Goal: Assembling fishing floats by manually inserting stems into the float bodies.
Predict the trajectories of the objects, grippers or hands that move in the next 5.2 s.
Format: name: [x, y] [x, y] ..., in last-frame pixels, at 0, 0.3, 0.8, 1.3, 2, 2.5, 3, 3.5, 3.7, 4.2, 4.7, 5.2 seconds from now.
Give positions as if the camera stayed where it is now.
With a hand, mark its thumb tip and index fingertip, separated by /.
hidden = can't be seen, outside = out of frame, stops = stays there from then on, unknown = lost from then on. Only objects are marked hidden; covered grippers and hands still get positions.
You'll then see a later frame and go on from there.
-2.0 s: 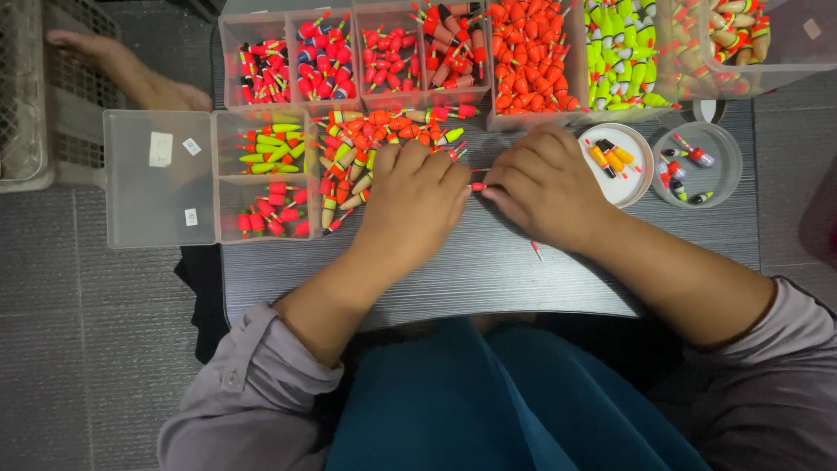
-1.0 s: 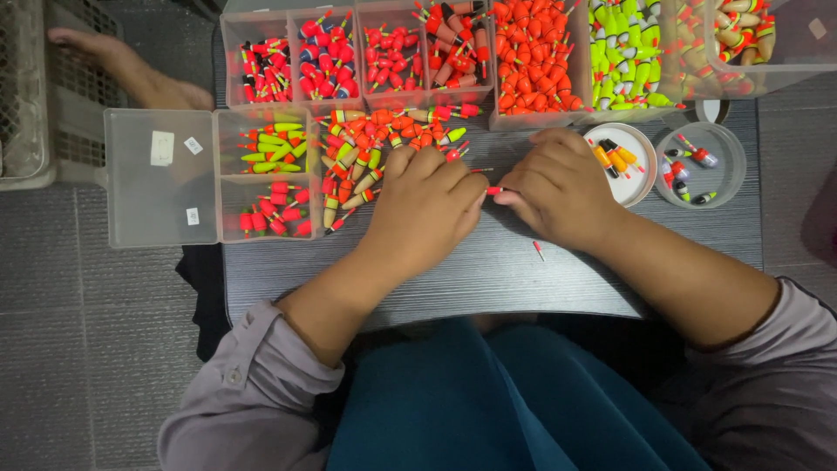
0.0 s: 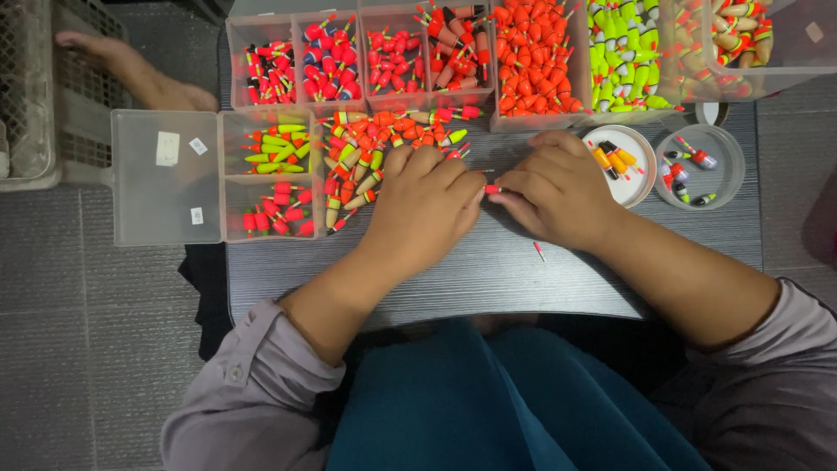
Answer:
plump pink-red float: hidden hidden hidden hidden [429, 167] [429, 167] [489, 193] [499, 194] [495, 190] [496, 190] [496, 188] [477, 162]
left hand: [478, 189]/[471, 187] [482, 191]/[477, 186] [481, 192]/[477, 187] [481, 193]/[476, 187] [251, 94]/[253, 73] [424, 182]/[416, 167] [476, 192]/[469, 187] [484, 193]/[477, 191] [481, 190]/[475, 188] [484, 189]/[476, 187] [480, 185]/[476, 182] [464, 169]/[459, 163]
right hand: [490, 193]/[499, 177] [493, 191]/[501, 179] [492, 197]/[498, 178] [492, 195]/[498, 175] [491, 201]/[495, 173] [489, 198]/[491, 171] [496, 192]/[498, 178] [491, 204]/[502, 180] [492, 203]/[498, 173] [492, 198]/[500, 176] [493, 196]/[499, 173] [481, 172]/[485, 153]

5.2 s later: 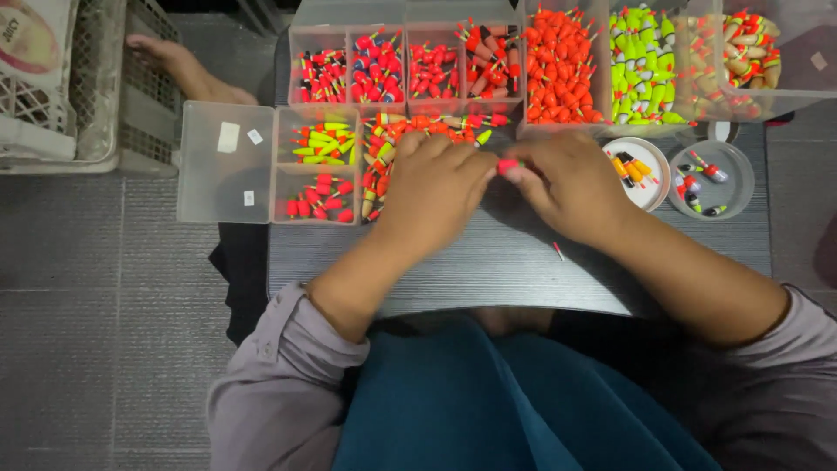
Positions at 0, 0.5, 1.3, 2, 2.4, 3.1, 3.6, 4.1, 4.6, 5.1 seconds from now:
tan float with orange and yellow bands: hidden [460, 163] [488, 159] [487, 158] [481, 149] [490, 131] hidden hidden hidden hidden
left hand: [494, 170]/[490, 165] [326, 177]/[319, 180] [487, 160]/[480, 158] [480, 152]/[478, 151] [485, 157]/[483, 143] [473, 155]/[465, 121] [449, 167]/[439, 137] [477, 163]/[473, 141] [487, 162]/[485, 147] [493, 166]/[487, 149]
right hand: [509, 175]/[513, 159] [465, 173]/[467, 155] [499, 161]/[488, 145] [500, 162]/[499, 152] [503, 156]/[501, 147] [526, 148]/[523, 133] [757, 21]/[761, 19] [516, 159]/[516, 132] [506, 158]/[514, 156] [503, 165]/[514, 168]

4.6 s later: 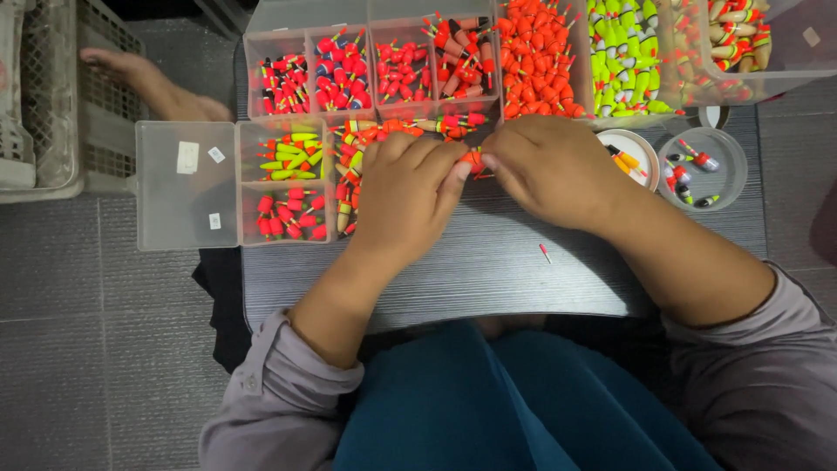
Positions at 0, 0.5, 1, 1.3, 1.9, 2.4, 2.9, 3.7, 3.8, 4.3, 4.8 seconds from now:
left hand: [468, 167]/[466, 150] [475, 171]/[468, 152] [475, 172]/[467, 156] [481, 181]/[470, 153] [474, 173]/[468, 154] [475, 171]/[469, 155] [477, 174]/[475, 149] [429, 160]/[429, 132] [423, 157]/[424, 138] [485, 175]/[471, 154] [478, 175]/[470, 152]
right hand: [489, 161]/[497, 157] [486, 168]/[498, 170] [490, 169]/[494, 164] [491, 171]/[494, 166] [491, 170]/[497, 167] [493, 168]/[498, 165] [495, 166]/[498, 162] [561, 87]/[584, 91] [556, 92]/[581, 93] [488, 172]/[487, 161] [490, 168]/[494, 165]

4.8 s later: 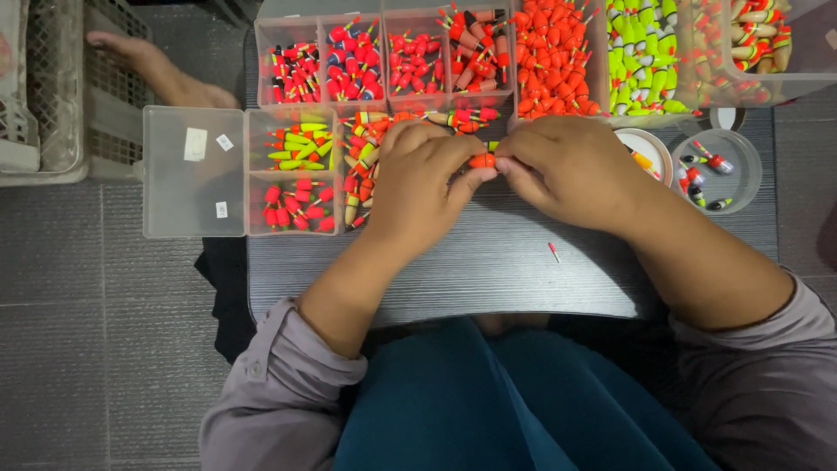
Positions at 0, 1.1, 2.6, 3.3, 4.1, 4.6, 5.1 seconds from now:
orange oval float: hidden hidden hidden [481, 148] [513, 166] [536, 220] [534, 218]
left hand: [489, 170]/[482, 147] [491, 169]/[485, 148] [486, 168]/[484, 130] [474, 156]/[477, 135] [492, 180]/[495, 175] [515, 224]/[514, 243] [514, 221]/[512, 243]
right hand: [502, 163]/[506, 160] [505, 165]/[510, 161] [518, 156]/[516, 145] [560, 123]/[565, 102] [519, 180]/[528, 153] [536, 233]/[531, 208] [532, 225]/[532, 203]

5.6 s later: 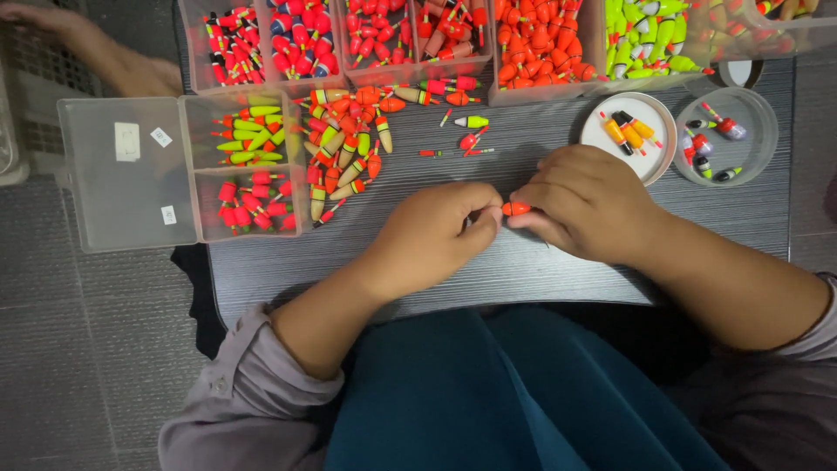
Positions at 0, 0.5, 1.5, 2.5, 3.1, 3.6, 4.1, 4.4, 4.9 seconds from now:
neon yellow and white float: [473, 122] [473, 122] hidden hidden hidden [501, 173] [510, 184] [512, 183] [508, 176]
thin red-tipped stem: [445, 118] [445, 118] hidden [528, 142] [557, 154] [545, 160] [533, 189] hidden hidden
left hand: [491, 215]/[489, 233] [490, 209]/[494, 214] [508, 248]/[501, 242] [470, 157]/[479, 121] [442, 147]/[461, 114] [492, 186]/[492, 158] [500, 193]/[497, 175] [505, 194]/[500, 178] [505, 186]/[499, 170]
right hand: [511, 217]/[517, 194] [510, 214]/[518, 188] [455, 120]/[457, 121] [550, 152]/[537, 134] [576, 151]/[565, 143] [561, 168]/[545, 149] [547, 203]/[578, 187] [539, 199]/[555, 185] [533, 173]/[527, 192]

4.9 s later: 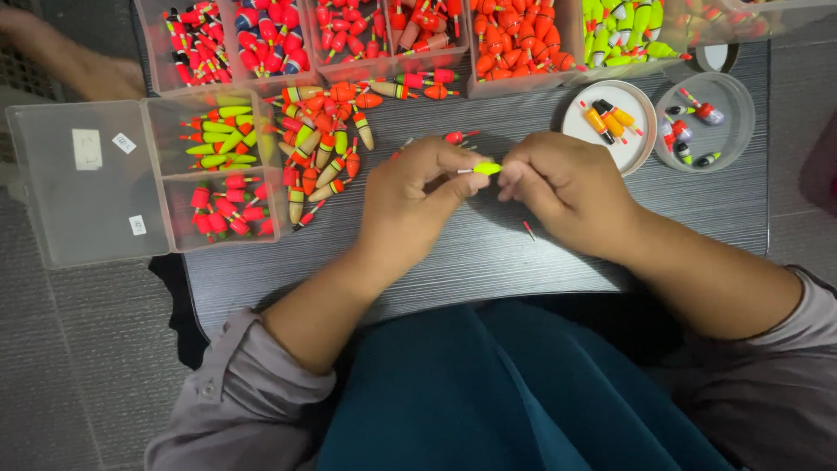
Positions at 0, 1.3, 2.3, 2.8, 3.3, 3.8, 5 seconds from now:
tan float with orange and yellow bands: hidden hidden hidden hidden [475, 155] [488, 173] [484, 165]
left hand: [482, 179]/[476, 163] [481, 181]/[484, 154] [476, 177]/[467, 138] [377, 135]/[358, 114] [467, 158]/[460, 154] [483, 180]/[473, 169] [484, 176]/[479, 154]
right hand: [510, 165]/[505, 185] [506, 159]/[511, 181] [518, 149]/[519, 158] [700, 2]/outside [498, 153]/[498, 137] [506, 167]/[505, 161] [509, 166]/[513, 165]

